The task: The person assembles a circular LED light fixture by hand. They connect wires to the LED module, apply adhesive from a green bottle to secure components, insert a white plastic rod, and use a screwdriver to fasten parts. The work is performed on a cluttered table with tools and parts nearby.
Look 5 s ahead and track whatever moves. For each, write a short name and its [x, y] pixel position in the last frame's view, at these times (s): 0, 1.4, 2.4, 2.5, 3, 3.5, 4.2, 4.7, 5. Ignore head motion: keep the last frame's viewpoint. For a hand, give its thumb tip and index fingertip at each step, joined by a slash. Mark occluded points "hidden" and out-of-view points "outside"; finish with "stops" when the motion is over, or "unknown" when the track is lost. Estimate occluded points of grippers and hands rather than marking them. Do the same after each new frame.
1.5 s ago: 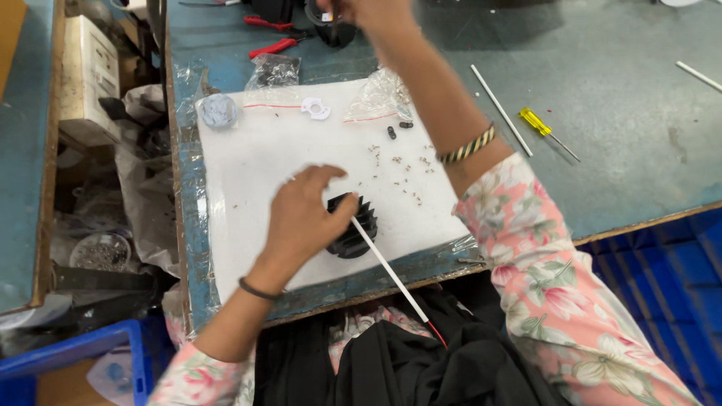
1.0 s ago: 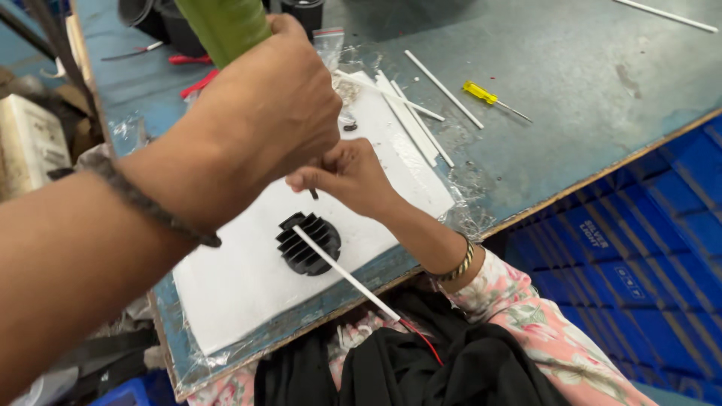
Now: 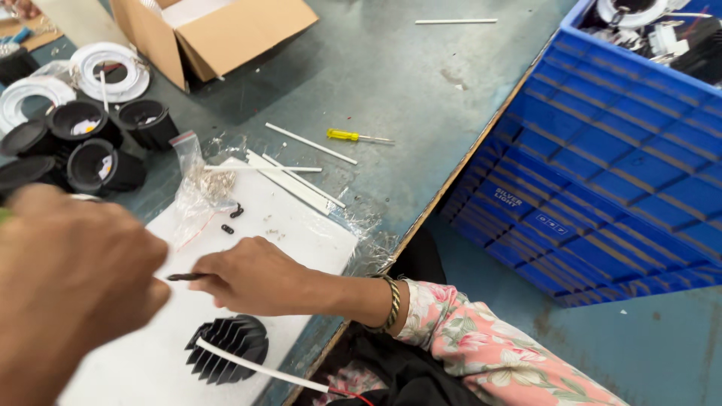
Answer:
green electric screwdriver: [9, 217] outside outside [6, 209] [89, 252] [97, 177] hidden hidden hidden
black finned LED housing with white-sleeved wire: [229, 348] [229, 348] [229, 348] [229, 348] [229, 348] [229, 348] [208, 360] [211, 356] [212, 351]
left hand: [145, 280]/[106, 275] [137, 279]/[85, 280] [178, 284]/[108, 264] [169, 297]/[127, 265] [236, 314]/[241, 287] outside [209, 401]/[168, 366] [226, 381]/[156, 358] [229, 378]/[178, 353]
right hand: [201, 288]/[198, 282] [240, 260]/[221, 267] [216, 266]/[196, 278] [195, 262]/[175, 266] outside [104, 143]/[113, 144] [301, 385]/[277, 373] [343, 402]/outside outside

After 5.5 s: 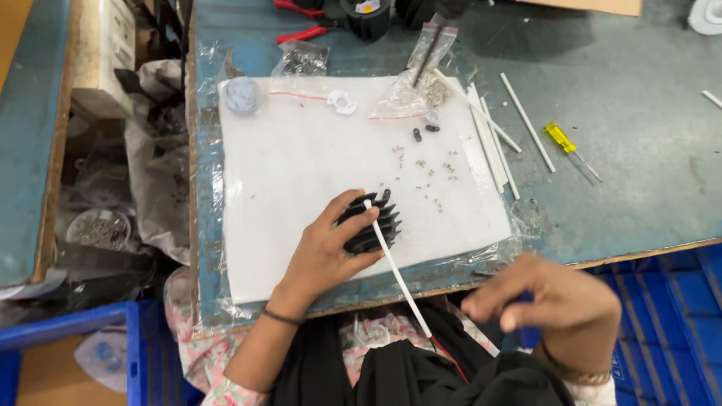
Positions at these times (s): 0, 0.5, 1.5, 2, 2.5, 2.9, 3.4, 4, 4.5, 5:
green electric screwdriver: [432, 45] [432, 45] [432, 45] hidden hidden hidden [486, 33] [522, 49] [471, 57] [500, 44]
small black cable clamp: [417, 135] [418, 128] [370, 198] [367, 201] [366, 189] [368, 195] stops
left hand: [380, 253]/[375, 210] [380, 253]/[375, 206] [375, 252]/[370, 213] [363, 208]/[364, 200] [360, 197]/[354, 195] [362, 203]/[357, 201] [360, 203]/[350, 206] [361, 204]/[355, 207] stops
right hand: [501, 323]/[474, 310] [420, 129]/[422, 124] [382, 204]/[373, 197] [381, 209]/[371, 205] outside outside outside/[484, 3] [623, 19]/[527, 20] [565, 33]/[463, 51] [623, 15]/[492, 26]

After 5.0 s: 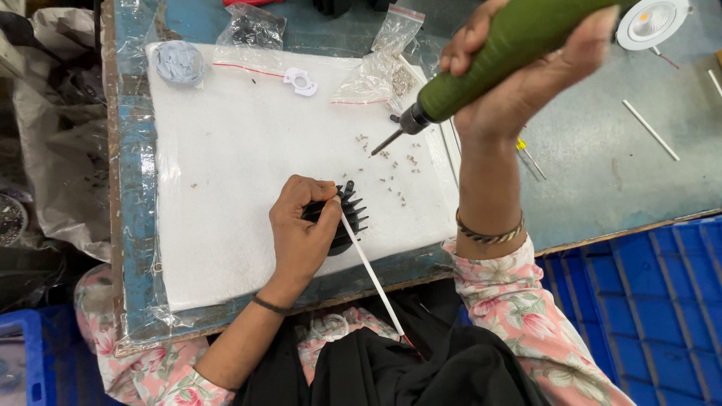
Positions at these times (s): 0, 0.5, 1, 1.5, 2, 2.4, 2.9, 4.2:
green electric screwdriver: [508, 47] [549, 111] [516, 104] [514, 91] [508, 91] [474, 91] [462, 70] [469, 27]
left hand: [334, 201]/[327, 205] [337, 202]/[334, 198] [337, 202]/[334, 199] [336, 203]/[333, 199] [334, 200]/[330, 197] [333, 198]/[330, 196] [332, 198]/[329, 195] [345, 222]/[326, 182]
right hand: [620, 36]/[490, 28] outside/[590, 81] outside/[524, 78] outside/[487, 84] outside/[476, 109] [692, 126]/[424, 104] [641, 50]/[427, 61] [545, 10]/[454, 14]

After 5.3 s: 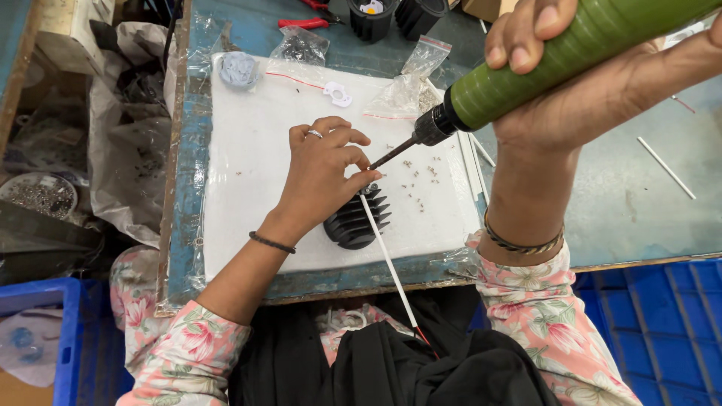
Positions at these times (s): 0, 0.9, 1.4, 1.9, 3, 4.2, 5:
green electric screwdriver: [553, 56] [523, 66] [490, 65] [353, 71] [408, 68] hidden [486, 87]
left hand: [377, 179]/[362, 178] [374, 228]/[359, 193] [374, 220]/[357, 186] [381, 232]/[351, 180] [374, 237]/[349, 183] [371, 207]/[365, 189] [371, 206]/[365, 188]
right hand: outside/[560, 52] [709, 60]/[526, 63] [669, 50]/[482, 54] [440, 6]/[332, 63] [514, 20]/[366, 71] unknown

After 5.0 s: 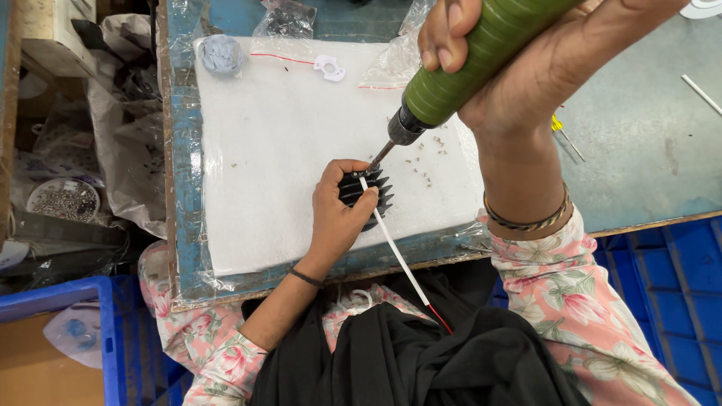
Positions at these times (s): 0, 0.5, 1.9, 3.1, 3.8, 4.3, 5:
green electric screwdriver: [479, 47] [483, 49] [480, 48] [381, 67] [459, 56] [608, 54] [534, 80]
small black cable clamp: [361, 174] [361, 174] [359, 177] [360, 175] [362, 178] [356, 173] [362, 196]
left hand: [372, 189]/[364, 171] [372, 190]/[364, 170] [370, 193]/[360, 174] [370, 192]/[363, 174] [375, 197]/[365, 175] [360, 225]/[380, 151] [381, 209]/[347, 171]
right hand: [678, 31]/[488, 37] [683, 33]/[470, 48] [696, 18]/[476, 59] [493, 32]/[353, 61] [670, 32]/[455, 60] outside/[566, 49] outside/[546, 78]

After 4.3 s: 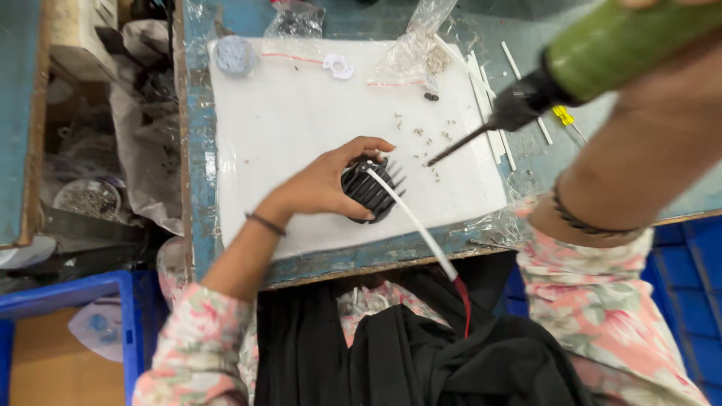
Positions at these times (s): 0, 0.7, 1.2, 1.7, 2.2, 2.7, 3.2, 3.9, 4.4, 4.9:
green electric screwdriver: [620, 45] [544, 71] [555, 76] [530, 74] [545, 81] [466, 82] [561, 95] [572, 99] [575, 113] [687, 75]
black finned LED housing with white-sleeved wire: [370, 189] [370, 182] [371, 185] [368, 185] [365, 184] [367, 186] [367, 185] [368, 192] [368, 191] [369, 204]
small black cable clamp: [367, 168] [372, 191] [372, 192] [371, 192] [367, 193] [372, 191] [370, 195] [373, 202] [373, 200] [365, 174]
left hand: [369, 219]/[391, 147] [390, 205]/[358, 166] [389, 210]/[375, 192] [388, 209]/[371, 192] [382, 207]/[370, 193] [385, 206]/[371, 186] [384, 210]/[373, 194] [389, 214]/[374, 163] [389, 212]/[377, 163] [388, 200]/[378, 163]
right hand: outside/[578, 40] outside/[556, 69] outside/[542, 97] outside/[513, 101] outside/[517, 103] [684, 110]/[422, 90] outside/[522, 104] outside/[567, 53] outside/[565, 95] outside/[660, 37]

